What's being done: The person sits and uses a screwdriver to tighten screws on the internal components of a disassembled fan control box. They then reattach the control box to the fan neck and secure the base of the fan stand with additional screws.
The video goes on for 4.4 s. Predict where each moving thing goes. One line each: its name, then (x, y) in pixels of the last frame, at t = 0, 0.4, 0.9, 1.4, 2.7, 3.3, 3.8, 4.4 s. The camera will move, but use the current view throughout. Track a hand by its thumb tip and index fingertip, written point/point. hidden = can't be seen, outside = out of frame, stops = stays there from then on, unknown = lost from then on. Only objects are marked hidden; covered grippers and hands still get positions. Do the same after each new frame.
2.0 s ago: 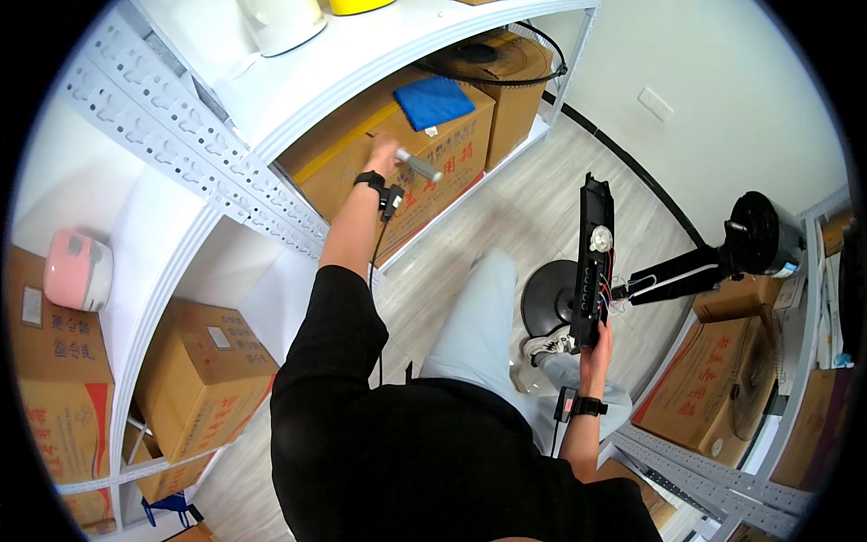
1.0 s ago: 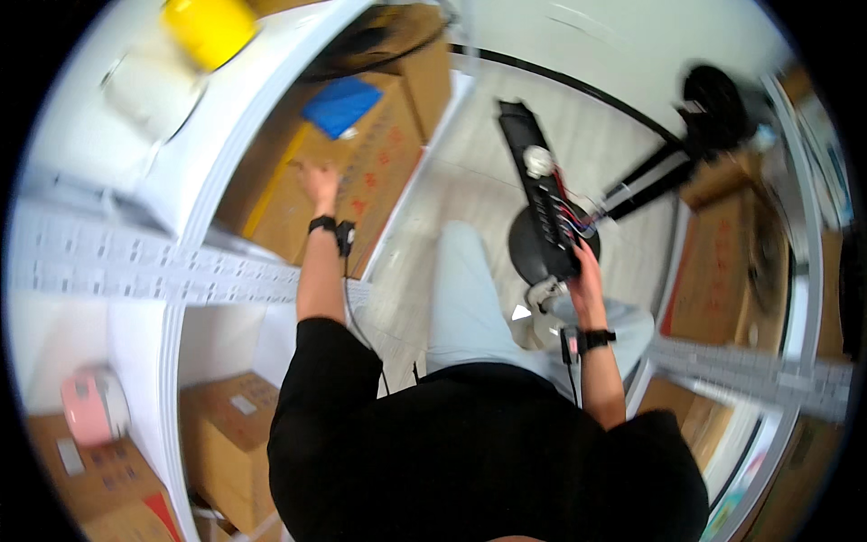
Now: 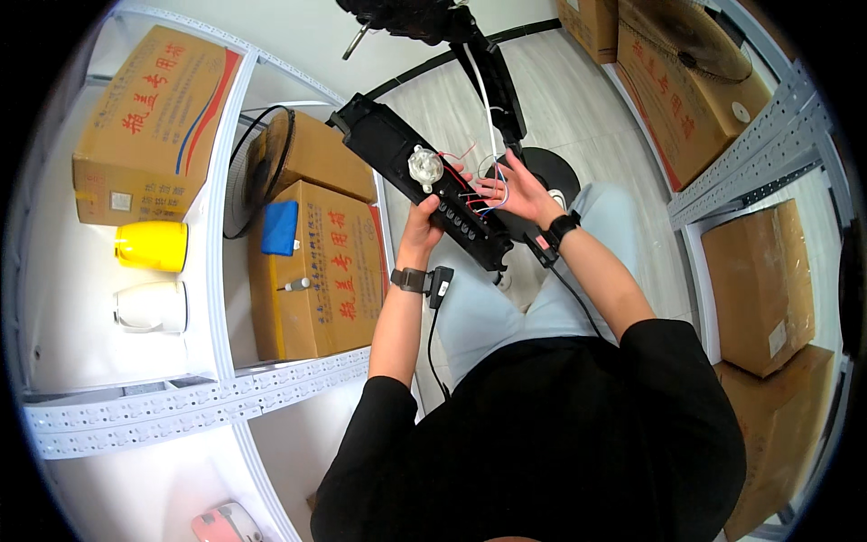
black fan control panel: (425, 183) (424, 170) (433, 151) (440, 135) (436, 121) (444, 109) (454, 99) (455, 92)
left hand: (435, 197)/(446, 160) (452, 182)/(437, 153) (483, 154)/(440, 129) (495, 140)/(450, 117) (491, 127)/(450, 105) (503, 119)/(460, 103) (507, 108)/(454, 95) (509, 105)/(460, 97)
right hand: (508, 152)/(487, 164) (480, 129)/(466, 132) (495, 146)/(505, 140) (494, 128)/(502, 127) (507, 141)/(506, 138) (538, 129)/(532, 126) (527, 131)/(525, 127) (528, 134)/(527, 130)

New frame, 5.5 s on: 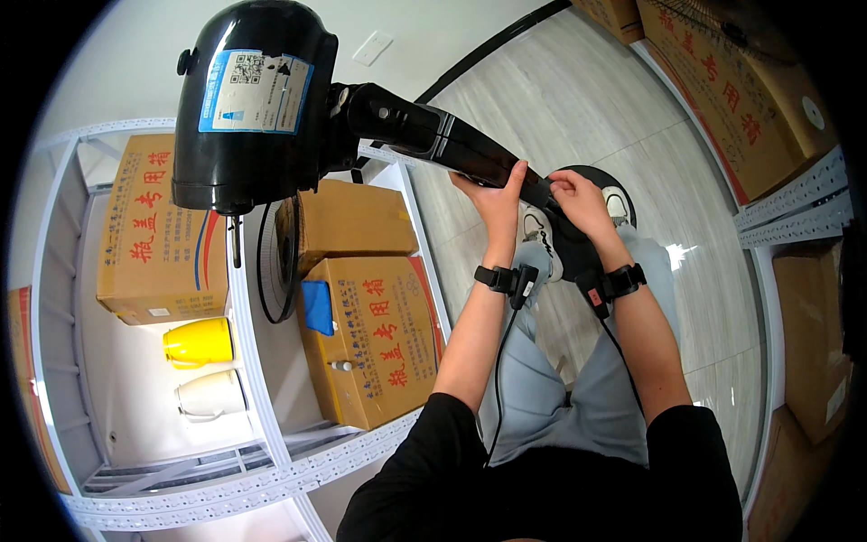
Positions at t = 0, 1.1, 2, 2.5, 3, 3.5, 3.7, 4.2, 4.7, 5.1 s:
black fan control panel: (467, 161) (466, 156) (469, 161) (476, 168) (468, 174) (477, 175) (478, 173) (483, 170) (476, 151) (476, 141)
black pedestal fan body: (474, 146) (472, 146) (470, 149) (477, 153) (468, 159) (473, 157) (473, 156) (477, 152) (478, 132) (476, 122)
left hand: (521, 162)/(456, 158) (522, 162)/(451, 156) (518, 162)/(450, 153) (472, 176)/(486, 166) (479, 179)/(491, 174) (529, 197)/(495, 171) (526, 192)/(495, 170) (530, 191)/(496, 171) (499, 134)/(396, 138) (505, 129)/(402, 128)
right hand: (553, 187)/(552, 177) (554, 188)/(552, 178) (522, 210)/(535, 165) (524, 203)/(537, 167) (520, 205)/(540, 169) (521, 207)/(550, 188) (517, 205)/(535, 196) (522, 204)/(551, 188) (524, 208)/(555, 175) (502, 183)/(514, 135)

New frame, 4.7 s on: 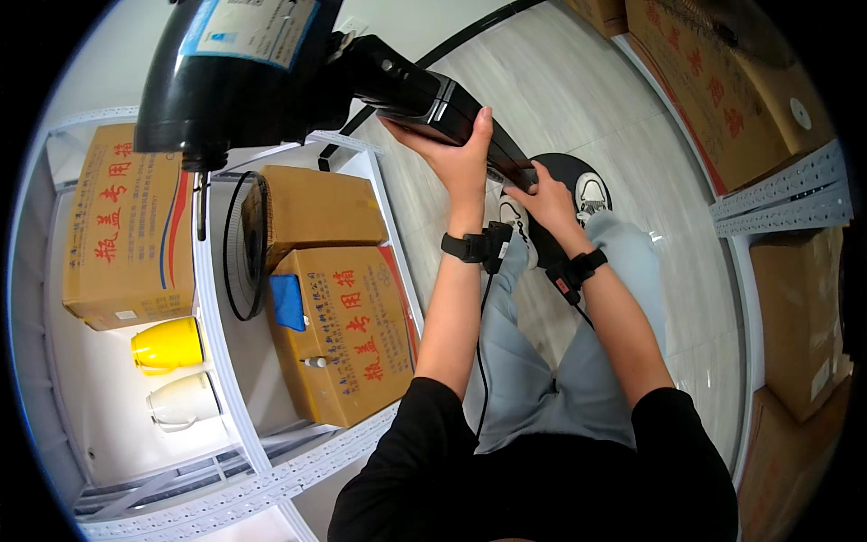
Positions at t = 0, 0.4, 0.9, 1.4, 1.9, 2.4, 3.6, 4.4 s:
black fan control panel: (461, 133) (464, 122) (453, 106) (496, 161) (493, 176) (494, 244) (473, 182) (456, 159)
black pedestal fan body: (463, 114) (464, 102) (451, 94) (495, 132) (498, 161) (475, 198) (495, 160) (478, 138)
left hand: (491, 114)/(380, 116) (497, 109)/(386, 106) (490, 89)/(368, 107) (473, 87)/(368, 92) (482, 128)/(382, 102) (470, 205)/(384, 192) (530, 244)/(481, 190) (502, 210)/(482, 184)
right hand: (506, 193)/(538, 160) (489, 166)/(503, 117) (488, 166)/(502, 123) (512, 187)/(524, 156) (512, 203)/(532, 180) (509, 254)/(526, 226) (515, 218)/(500, 181) (480, 196)/(474, 171)

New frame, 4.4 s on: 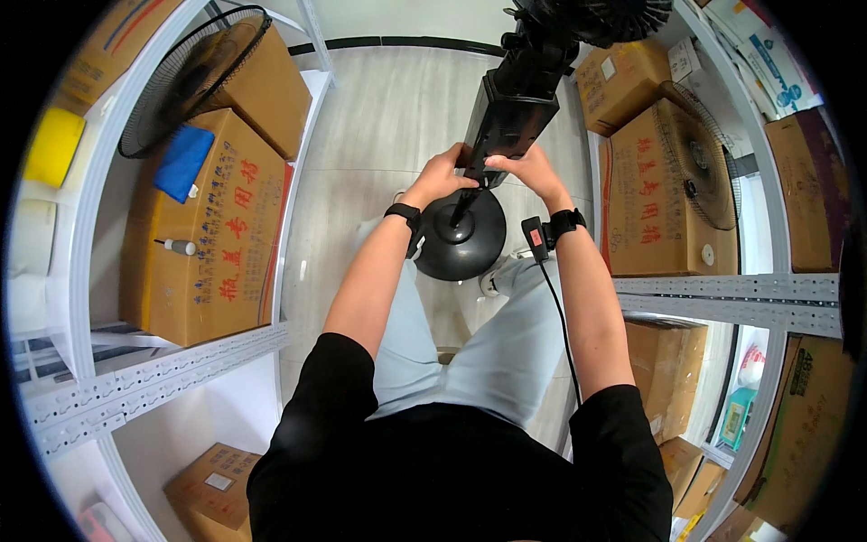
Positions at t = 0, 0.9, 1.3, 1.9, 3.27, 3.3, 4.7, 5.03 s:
black fan control panel: (478, 125) (481, 121) (484, 109) (485, 104) (497, 113) (501, 109) (476, 127) (476, 127)
left hand: (475, 184)/(470, 156) (476, 174)/(472, 145) (486, 141)/(478, 105) (523, 109)/(502, 69) (492, 175)/(480, 139) (489, 174)/(476, 138) (176, 273)/(164, 275) (169, 277)/(168, 278)
right hand: (487, 162)/(490, 143) (489, 151)/(493, 136) (487, 151)/(491, 132) (568, 82)/(540, 69) (531, 138)/(520, 132) (527, 136)/(517, 129) (510, 202)/(507, 197) (491, 205)/(488, 202)

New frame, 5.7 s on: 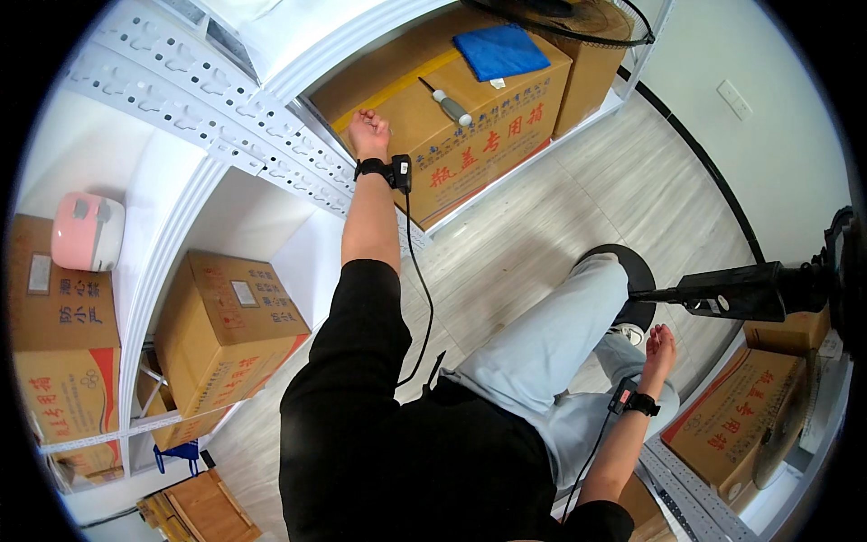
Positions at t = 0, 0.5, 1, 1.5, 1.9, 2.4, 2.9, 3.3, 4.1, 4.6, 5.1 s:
grey and white screwdriver: (448, 104) (448, 104) (448, 104) (448, 104) (448, 104) (448, 104) (598, 169) (666, 359) (649, 363) stops
left hand: (358, 111)/(364, 112) (399, 116)/(388, 130) (357, 108)/(363, 110) (368, 112)/(375, 122) (395, 114)/(399, 120) (470, 93)/(448, 105) (594, 169)/(593, 184) (658, 346)/(647, 352) (671, 283)/(668, 298) stops
right hand: (666, 328)/(663, 324) (664, 328)/(661, 324) (658, 324)/(655, 320) (660, 322)/(656, 319) (660, 326)/(656, 320) (668, 334)/(663, 327) (672, 310)/(658, 293) (673, 354)/(658, 344) (644, 360)/(634, 360) stops

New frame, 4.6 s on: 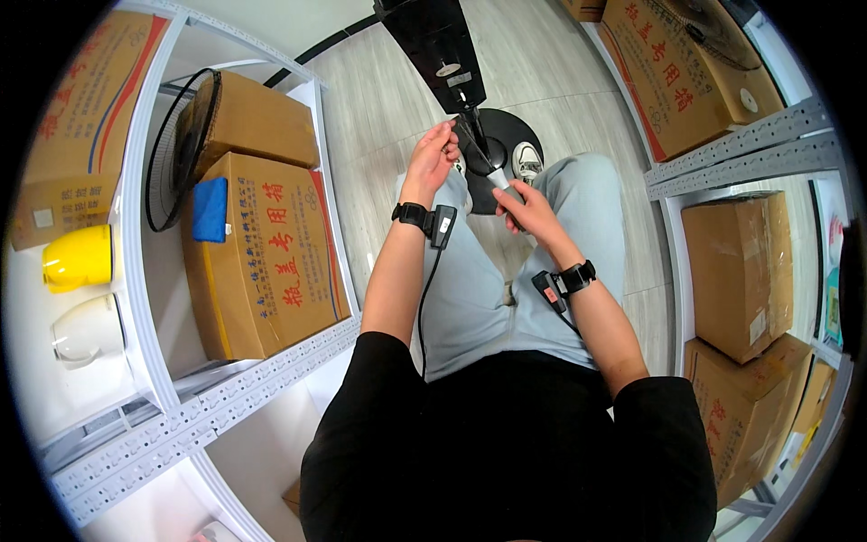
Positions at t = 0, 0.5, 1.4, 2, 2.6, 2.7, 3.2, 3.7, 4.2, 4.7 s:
grey and white screwdriver: (503, 184) (502, 186) (501, 189) (503, 190) (495, 177) (491, 178) (495, 171) (501, 153) stops
small metal screw: (452, 119) (454, 123) (456, 138) (457, 149) (458, 123) (454, 122) hidden hidden hidden hidden
left hand: (445, 125)/(452, 122) (444, 127)/(454, 125) (450, 132)/(458, 131) (456, 143)/(459, 145) (443, 124)/(453, 124) (434, 127)/(435, 117) (447, 124)/(449, 99) (447, 123)/(447, 100) (453, 122)/(445, 101) (455, 123)/(440, 98)
right hand: (494, 191)/(495, 197) (495, 195)/(495, 197) (497, 198)/(496, 194) (502, 204)/(509, 184) (488, 178)/(493, 174) (486, 179)/(489, 175) (487, 172)/(490, 168) (495, 156)/(504, 149) stops

